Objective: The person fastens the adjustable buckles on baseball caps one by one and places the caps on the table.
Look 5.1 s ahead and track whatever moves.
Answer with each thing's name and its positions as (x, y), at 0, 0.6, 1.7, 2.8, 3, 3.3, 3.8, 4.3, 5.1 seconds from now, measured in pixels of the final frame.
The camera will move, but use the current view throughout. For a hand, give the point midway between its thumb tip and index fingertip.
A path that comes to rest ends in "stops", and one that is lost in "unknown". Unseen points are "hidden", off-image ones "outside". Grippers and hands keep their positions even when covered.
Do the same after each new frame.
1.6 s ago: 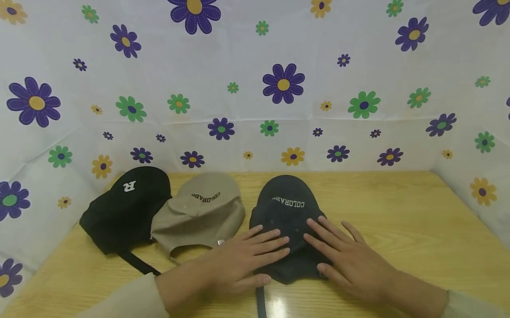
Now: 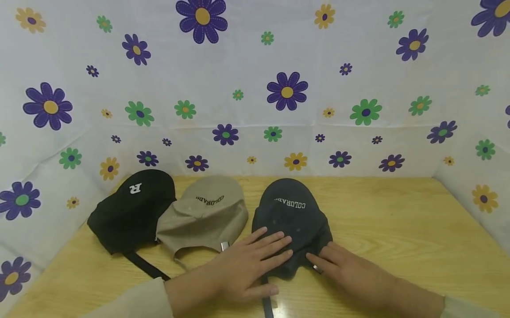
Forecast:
left hand: (276, 264) (280, 282) (262, 295) (273, 270) (272, 265) (274, 263) (273, 257) stops
right hand: (303, 261) (301, 256) (300, 254) (299, 254) (299, 253) (299, 252) (297, 251) stops

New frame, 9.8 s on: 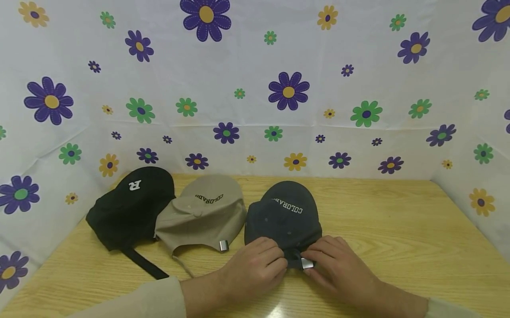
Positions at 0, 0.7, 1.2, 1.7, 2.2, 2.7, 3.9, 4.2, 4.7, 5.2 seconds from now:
left hand: (274, 258) (275, 258) (279, 257) (283, 259) (281, 260) (281, 259) (285, 264) (282, 263) stops
right hand: (291, 257) (291, 258) (290, 258) (291, 258) (289, 259) (298, 258) (291, 270) (291, 269) (291, 265) (293, 264)

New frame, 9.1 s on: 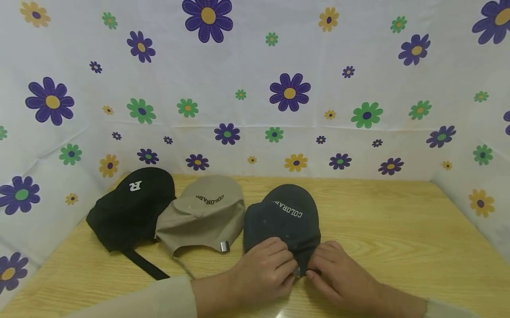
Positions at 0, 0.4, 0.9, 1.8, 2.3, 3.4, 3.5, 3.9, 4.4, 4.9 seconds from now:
right hand: (296, 266) (297, 266) (301, 267) (303, 264) (299, 262) (307, 261) stops

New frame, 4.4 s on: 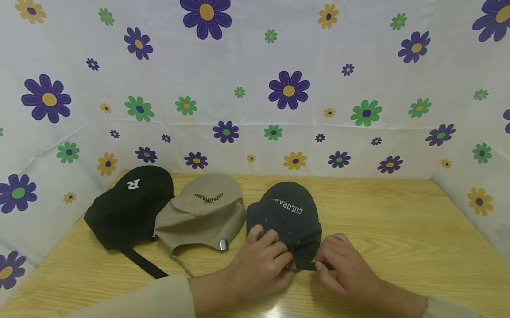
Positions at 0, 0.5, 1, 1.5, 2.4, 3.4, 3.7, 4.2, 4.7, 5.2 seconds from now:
left hand: (282, 256) (279, 254) (280, 259) (281, 259) (288, 262) stops
right hand: (306, 256) (305, 255) (303, 256) (290, 262) (289, 268) (290, 266) (292, 267) (294, 265) stops

